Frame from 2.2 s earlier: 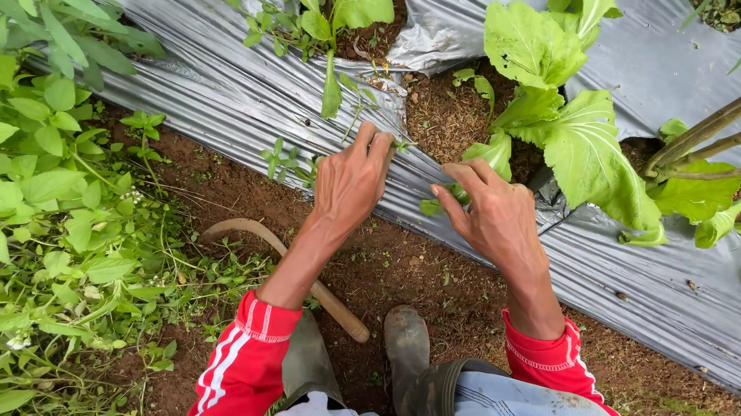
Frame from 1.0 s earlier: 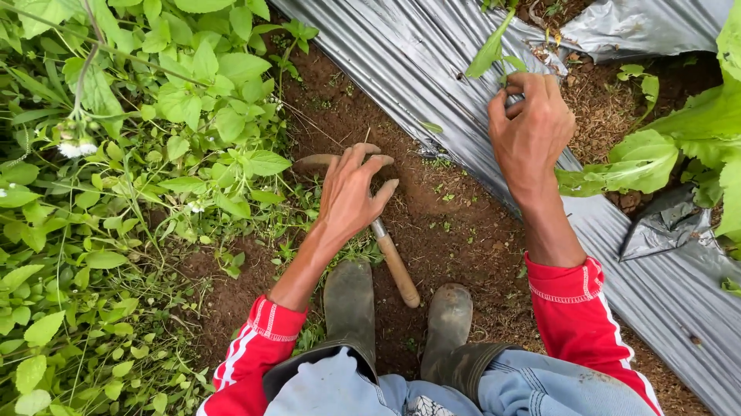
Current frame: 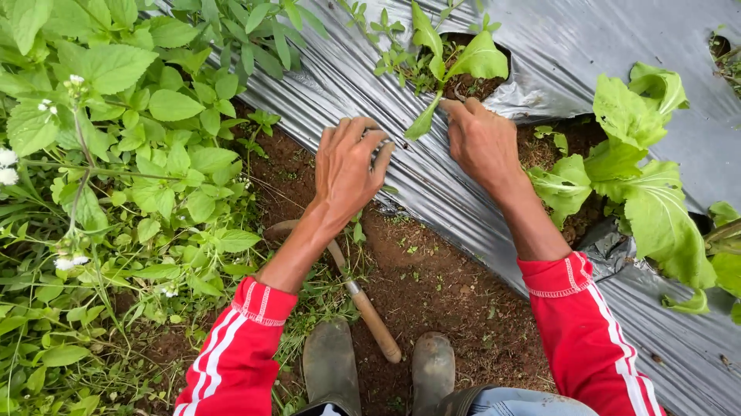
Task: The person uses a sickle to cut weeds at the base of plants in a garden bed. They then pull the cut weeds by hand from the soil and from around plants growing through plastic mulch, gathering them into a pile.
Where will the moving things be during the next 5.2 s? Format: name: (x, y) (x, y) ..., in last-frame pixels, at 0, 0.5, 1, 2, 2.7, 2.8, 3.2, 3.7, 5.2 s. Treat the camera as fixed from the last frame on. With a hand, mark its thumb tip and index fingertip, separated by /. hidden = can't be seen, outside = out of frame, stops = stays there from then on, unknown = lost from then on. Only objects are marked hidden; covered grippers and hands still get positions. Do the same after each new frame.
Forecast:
bunch of thin-stemmed weeds: (399, 55) (399, 55) (399, 55) (427, 33) (431, 32) (430, 31) (418, 11) (437, 28) (451, 35)
left hand: (388, 147)/(384, 141) (421, 107)/(401, 75) (441, 92)/(431, 65) (435, 73)/(419, 66) (421, 59)/(423, 60) (415, 44)/(420, 38) (408, 42)/(407, 34) (431, 88)/(424, 69) (409, 73)/(428, 57)
right hand: (453, 117)/(443, 110) (451, 101)/(449, 81) (463, 101)/(473, 62) (465, 100)/(475, 64) (465, 100)/(477, 65) (465, 100)/(477, 65) (468, 100)/(479, 64) stops

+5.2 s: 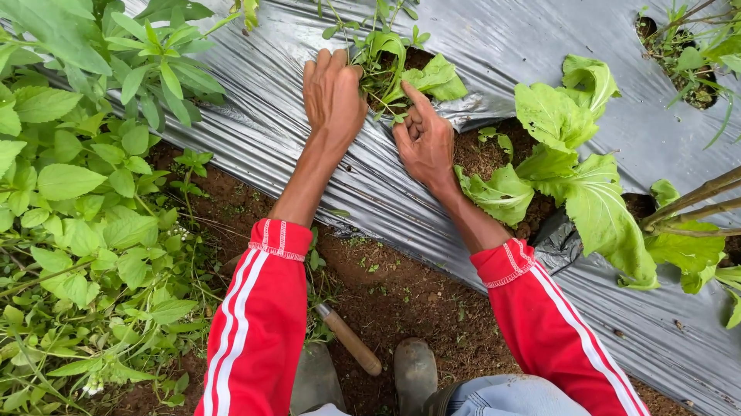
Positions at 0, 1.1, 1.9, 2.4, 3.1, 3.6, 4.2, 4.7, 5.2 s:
bunch of thin-stemmed weeds: (368, 60) (384, 56) (339, 62) (375, 48) (344, 58) (371, 62) (369, 63) (376, 67) (357, 60)
left hand: (340, 95)/(357, 77) (351, 87)/(359, 101) (332, 106)/(342, 80) (352, 81)/(363, 63) (339, 98)/(335, 75) (364, 107)/(360, 105) (349, 108)/(365, 73) (342, 107)/(368, 76) (355, 88)/(351, 56)
right hand: (405, 122)/(408, 84) (407, 125)/(410, 85) (402, 117)/(407, 82) (405, 119)/(408, 83) (403, 117)/(407, 83) (403, 118)/(406, 84) (388, 124)/(392, 110) (392, 110)/(397, 94) (398, 109)/(401, 119)

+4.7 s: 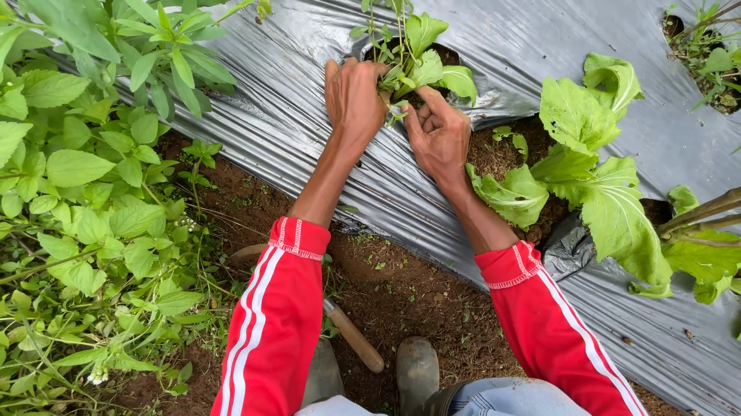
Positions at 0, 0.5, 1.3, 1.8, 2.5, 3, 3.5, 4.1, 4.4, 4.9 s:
bunch of thin-stemmed weeds: (391, 60) (372, 52) (385, 54) (395, 54) (392, 57) (401, 54) (404, 57) (350, 48) (394, 53) (389, 55)
left hand: (355, 101)/(383, 69) (369, 81)/(367, 48) (376, 92)/(378, 62) (368, 92)/(381, 76) (362, 83)/(386, 61) (361, 77)/(370, 73) (374, 74)/(380, 96) (359, 59)/(365, 48) (355, 84)/(377, 63) (349, 90)/(376, 64)
right hand: (406, 105)/(413, 89) (413, 104)/(416, 115) (417, 105)/(417, 114) (416, 105)/(416, 112) (417, 105)/(418, 116) (417, 107)/(418, 107) (418, 108)/(422, 114) (418, 107)/(417, 104) stops

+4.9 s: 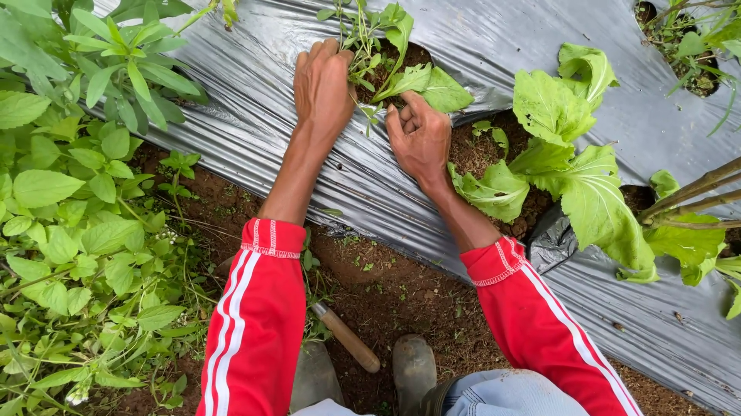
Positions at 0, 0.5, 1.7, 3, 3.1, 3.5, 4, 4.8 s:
bunch of thin-stemmed weeds: (362, 55) (362, 58) (390, 55) (354, 71) (353, 71) (352, 75) (347, 79) (255, 283)
left hand: (325, 93)/(350, 65) (330, 81)/(348, 73) (351, 84)/(378, 64) (336, 105)/(343, 70) (335, 105)/(342, 71) (332, 107)/(340, 73) (332, 105)/(333, 65) (257, 318)/(235, 294)
right hand: (392, 106)/(391, 105) (391, 107)/(392, 109) (394, 108)/(392, 102) (394, 100)/(406, 98) (393, 98)/(404, 93) (404, 92)/(406, 103) (410, 104)/(411, 112) (259, 323)/(244, 318)

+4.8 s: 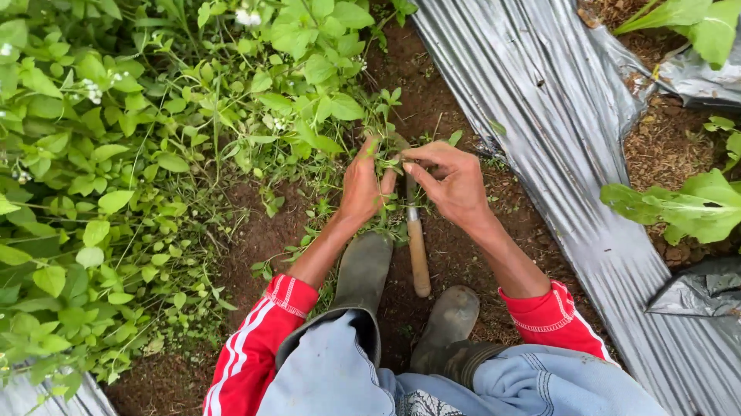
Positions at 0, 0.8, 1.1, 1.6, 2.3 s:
sickle with wooden handle: (412, 211) (412, 212) (416, 211) (455, 181) (441, 136)
bunch of thin-stemmed weeds: (380, 156) (367, 170) (359, 180) stops
left hand: (389, 171)/(385, 141) (379, 218)/(392, 195) (361, 207)/(367, 195) (341, 208)/(353, 197) (338, 208)/(339, 188)
right hand: (409, 163)/(404, 150) (406, 233)/(424, 203) (410, 231)/(428, 210) (442, 199)/(458, 181) (415, 166)/(414, 159)

